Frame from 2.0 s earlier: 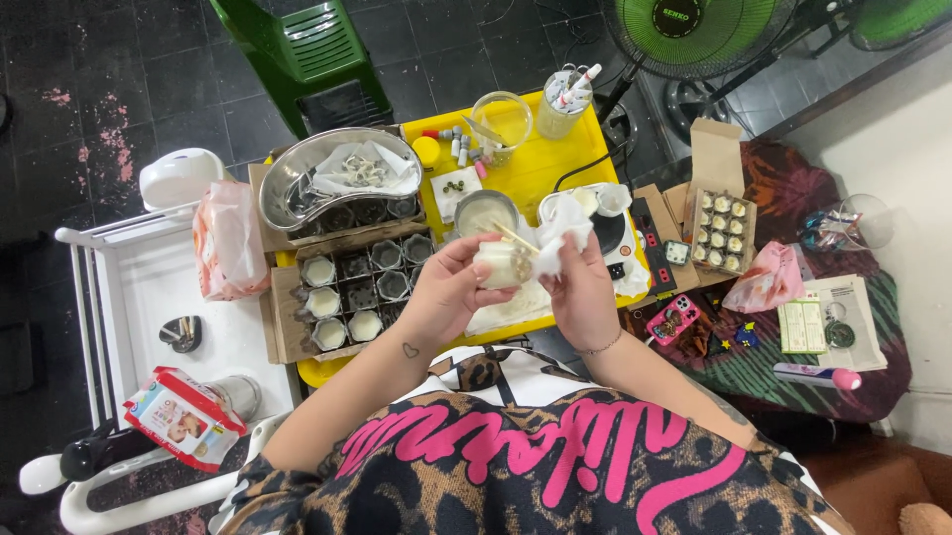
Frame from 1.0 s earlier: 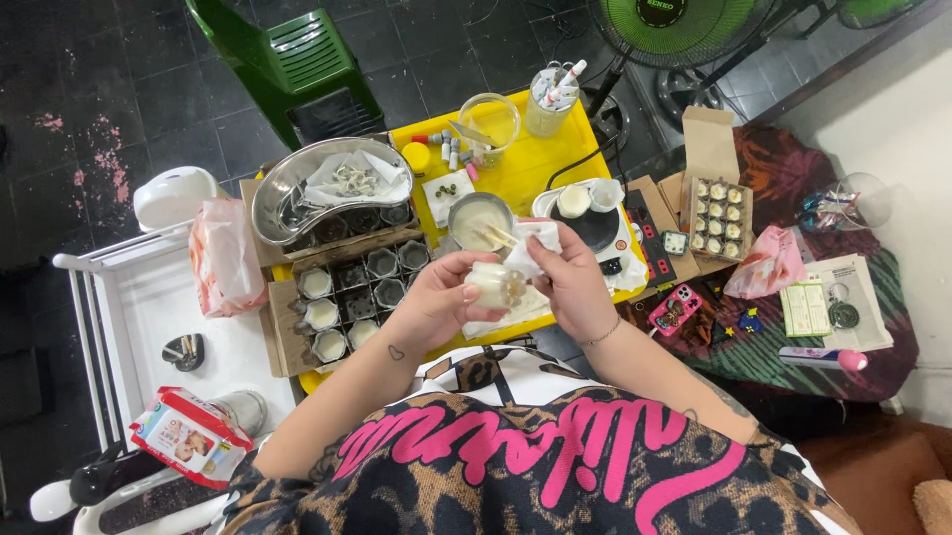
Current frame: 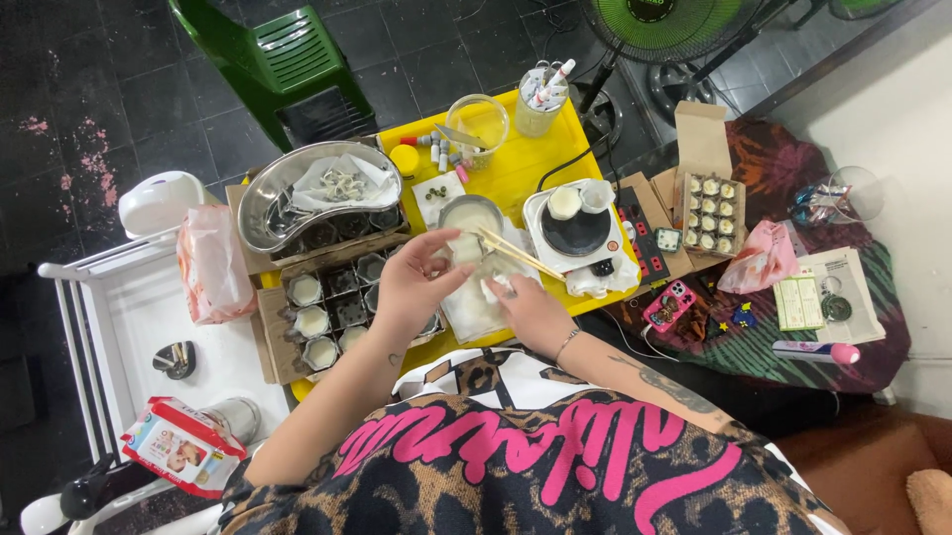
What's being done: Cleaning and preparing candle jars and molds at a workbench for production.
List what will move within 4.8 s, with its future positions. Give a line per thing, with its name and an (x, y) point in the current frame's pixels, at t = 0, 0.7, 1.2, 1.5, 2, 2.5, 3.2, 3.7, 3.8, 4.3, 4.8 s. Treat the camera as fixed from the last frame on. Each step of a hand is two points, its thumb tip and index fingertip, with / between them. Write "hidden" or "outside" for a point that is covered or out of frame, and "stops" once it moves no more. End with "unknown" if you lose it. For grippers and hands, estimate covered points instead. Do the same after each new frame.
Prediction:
small glass jar of white wax: (464, 250) (583, 255) hidden hidden hidden (605, 238) stops
small glass jar of white wax: (353, 339) (353, 339) (353, 339) (353, 339) (353, 339) (353, 339) (347, 352) (342, 354) (338, 356) (348, 324) (458, 252)
left hand: (469, 271)/(460, 237) (564, 264)/(608, 229) (605, 248)/(611, 231) (605, 250)/(614, 229) (587, 238)/(633, 212) (341, 346)/(327, 315) (384, 354)/(349, 342) (378, 359)/(344, 345) (376, 360)/(341, 348) (366, 326)/(366, 307) (446, 257)/(449, 236)
right hand: (503, 312)/(485, 283) (558, 330)/(550, 309) (573, 332)/(566, 311) (572, 332)/(563, 312) (565, 330)/(555, 313) (552, 341)/(536, 329) (538, 334)/(525, 323) (538, 328)/(524, 318) (536, 328)/(522, 318) (521, 330)/(508, 319) (510, 320)/(498, 309)

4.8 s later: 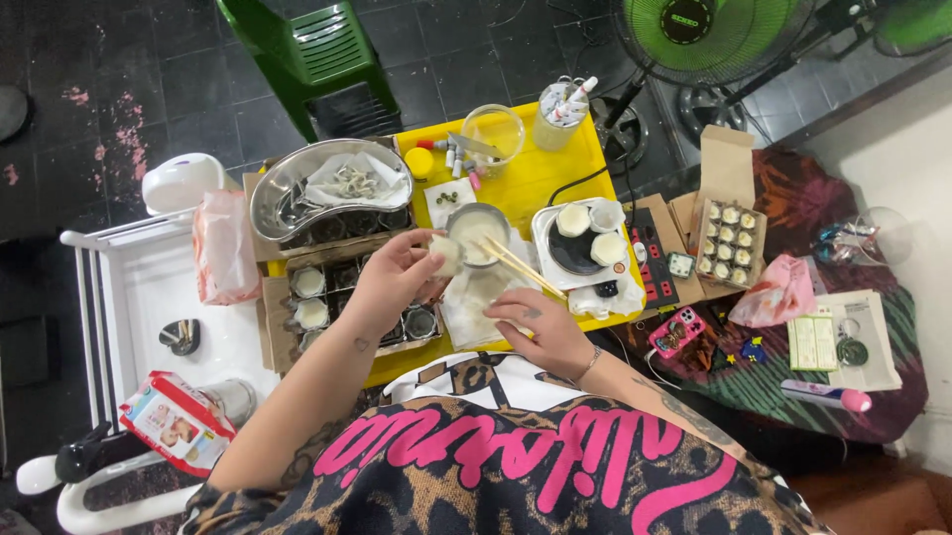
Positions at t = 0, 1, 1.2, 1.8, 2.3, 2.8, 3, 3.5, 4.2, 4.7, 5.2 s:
small glass jar of white wax: (443, 257) (454, 243) (453, 243) (450, 249) (446, 254) (446, 251) (446, 255) (453, 258) (447, 250) (448, 248) (432, 234)
left hand: (441, 260)/(447, 238) (460, 249)/(442, 236) (456, 249)/(439, 236) (460, 259)/(446, 240) (462, 262)/(443, 244) (457, 263)/(442, 241) (462, 267)/(450, 239) (469, 270)/(464, 241) (462, 260)/(455, 250) (463, 259)/(453, 235) (427, 223)/(433, 208)
right hand: (500, 328)/(489, 316) (454, 320)/(470, 285) (457, 310)/(473, 275) (482, 292)/(500, 247) (470, 308)/(470, 286) (474, 299)/(484, 268) (475, 298)/(485, 271) (485, 289)/(496, 262) (482, 294)/(493, 265) (472, 300)/(477, 272) (476, 310)/(477, 282)

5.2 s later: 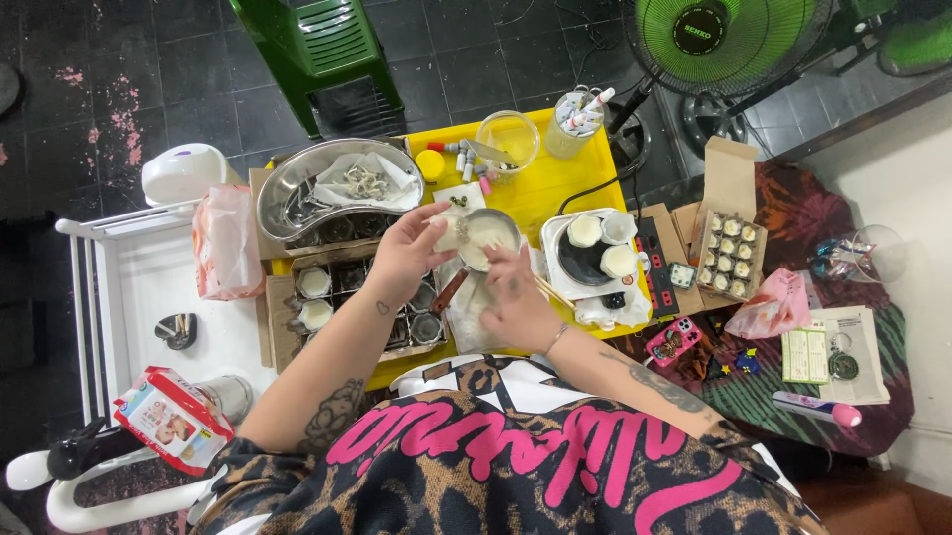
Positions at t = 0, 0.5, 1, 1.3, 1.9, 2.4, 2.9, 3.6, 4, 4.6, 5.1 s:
small glass jar of white wax: (448, 232) (441, 228) (438, 231) (439, 233) (462, 242) (478, 263) (490, 286) (471, 268) (474, 275) (485, 277) (485, 272)
crumpled white tissue: hidden hidden hidden hidden (516, 298) (521, 316) (510, 296) (523, 284) (529, 324) (509, 335) (530, 327)
left hand: (443, 221)/(448, 206) (428, 210)/(439, 201) (422, 211)/(435, 203) (420, 211)/(442, 211) (459, 234)/(459, 215) (485, 276)/(478, 250) (503, 306)/(491, 244) (486, 287)/(458, 220) (495, 289)/(456, 224) (508, 290)/(459, 214) (509, 286)/(453, 207)
right hand: (487, 310)/(490, 282) (490, 325)/(491, 293) (499, 314)/(495, 289) (504, 315)/(491, 296) (532, 328)/(504, 300) (527, 332)/(517, 316) (523, 285)/(508, 265) (526, 289)/(520, 275) (540, 321)/(525, 325) (514, 331)/(508, 335) (544, 325)/(531, 329)

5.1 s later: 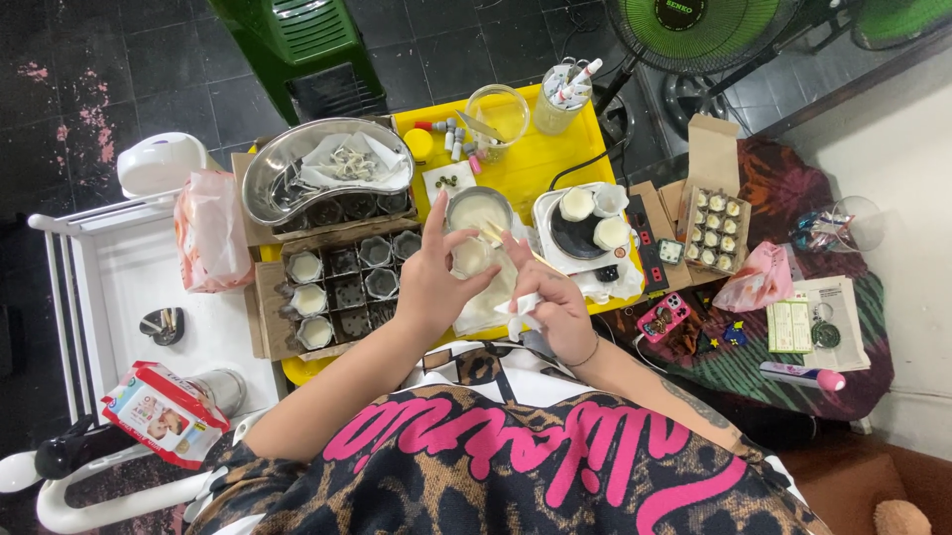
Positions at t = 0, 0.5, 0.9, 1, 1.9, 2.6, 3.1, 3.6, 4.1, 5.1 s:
small glass jar of white wax: (472, 259) (471, 250) (466, 251) (468, 254) (470, 263) (489, 245) (578, 233) (617, 237) (624, 238) (604, 241)
crumpled white tissue: (519, 312) (498, 320) (495, 324) (498, 330) (535, 327) (536, 289) (645, 307) (680, 310) (676, 308) (601, 271)
left hand: (497, 272)/(436, 193) (495, 262)/(439, 193) (490, 262)/(434, 192) (491, 266)/(434, 190) (493, 283)/(457, 193) (480, 251)/(449, 184) (568, 265)/(569, 184) (585, 261)/(617, 206) (586, 264)/(632, 207) (452, 211)/(536, 231)
right hand: (533, 310)/(519, 314) (508, 315)/(495, 320) (503, 315)/(490, 324) (507, 321)/(488, 326) (550, 317)/(534, 319) (549, 280)/(539, 264) (662, 296)/(659, 281) (694, 303)/(694, 291) (692, 299)/(688, 288) (597, 280)/(593, 264)

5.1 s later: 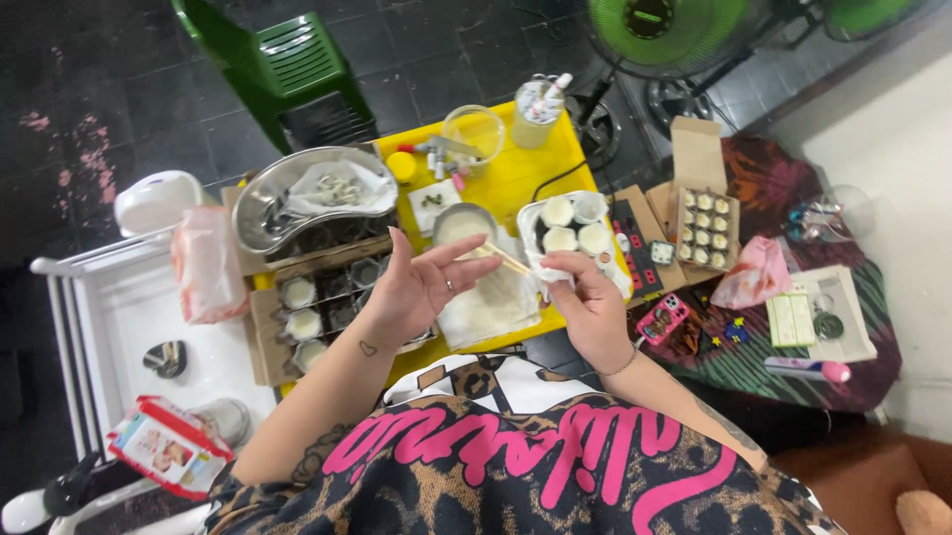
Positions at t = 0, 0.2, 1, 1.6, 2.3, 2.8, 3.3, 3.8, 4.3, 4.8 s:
crumpled white tissue: (553, 273) (490, 272) (466, 294) (435, 326) (446, 331) (451, 331) (491, 321) (495, 309) stops
wooden chopstick: (507, 262) (507, 262) (507, 262) (507, 262) (507, 262) (507, 262) (507, 262) (468, 274) (463, 263) (417, 249)
wooden chopstick: (510, 257) (510, 257) (510, 257) (510, 257) (510, 257) (510, 257) (510, 257) (474, 269) (472, 257) (435, 238)
left hand: (395, 228)/(487, 239) (369, 246)/(461, 239) (329, 262)/(427, 269) (378, 274)/(465, 321) (313, 283)/(408, 258) (446, 316)/(405, 275) (433, 311)/(418, 285) (414, 327)/(411, 310) (421, 294)/(413, 269) (425, 298)/(418, 271)
right hand: (553, 282)/(547, 266) (506, 281)/(498, 254) (498, 288)/(477, 273) (474, 330)/(443, 300) (476, 337)/(448, 310) (450, 329)/(436, 324) (492, 342)/(488, 298) (501, 292)/(498, 264) (507, 265)/(498, 252) (460, 228)/(455, 226)

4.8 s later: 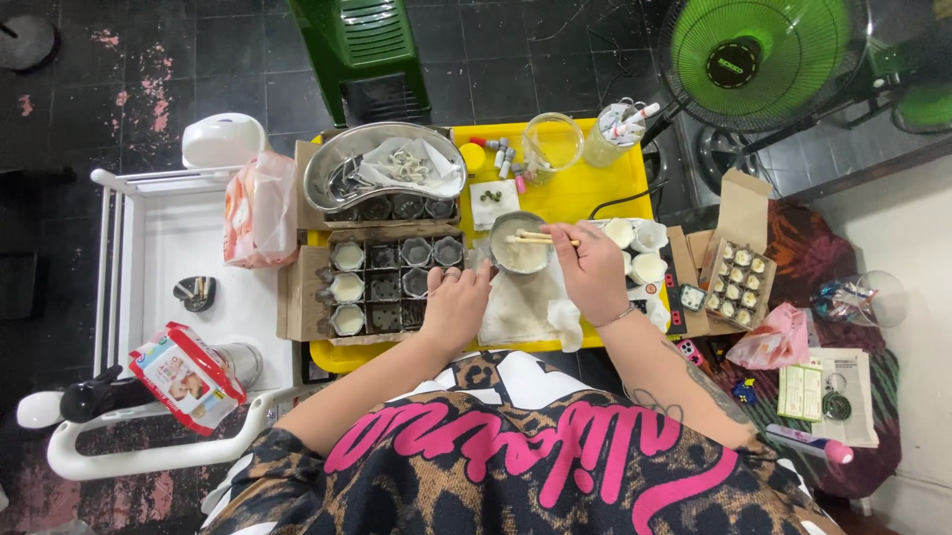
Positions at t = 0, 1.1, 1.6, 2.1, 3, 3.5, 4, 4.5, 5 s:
wooden chopstick: (541, 241) (576, 227) (600, 223) (541, 211) (517, 218) (508, 213) (526, 225) (518, 218) (500, 215)
wooden chopstick: (546, 235) (558, 229) (564, 229) (568, 244) (563, 262) (570, 263) stops
left hand: (485, 290)/(485, 263) (530, 261)/(528, 238) (524, 243)/(523, 233) (495, 234)/(495, 226) (471, 227)/(460, 220) (470, 227)/(468, 221) (481, 237)/(478, 236) (475, 234)/(472, 232) (468, 235)/(460, 231)
right hand: (553, 232)/(546, 229) (526, 235)/(527, 232) (529, 239)/(535, 232) (570, 260)/(568, 257) (574, 300)/(583, 285) (560, 305)/(575, 289) (486, 297)/(505, 275) (498, 298)/(511, 271) (502, 300)/(509, 274)

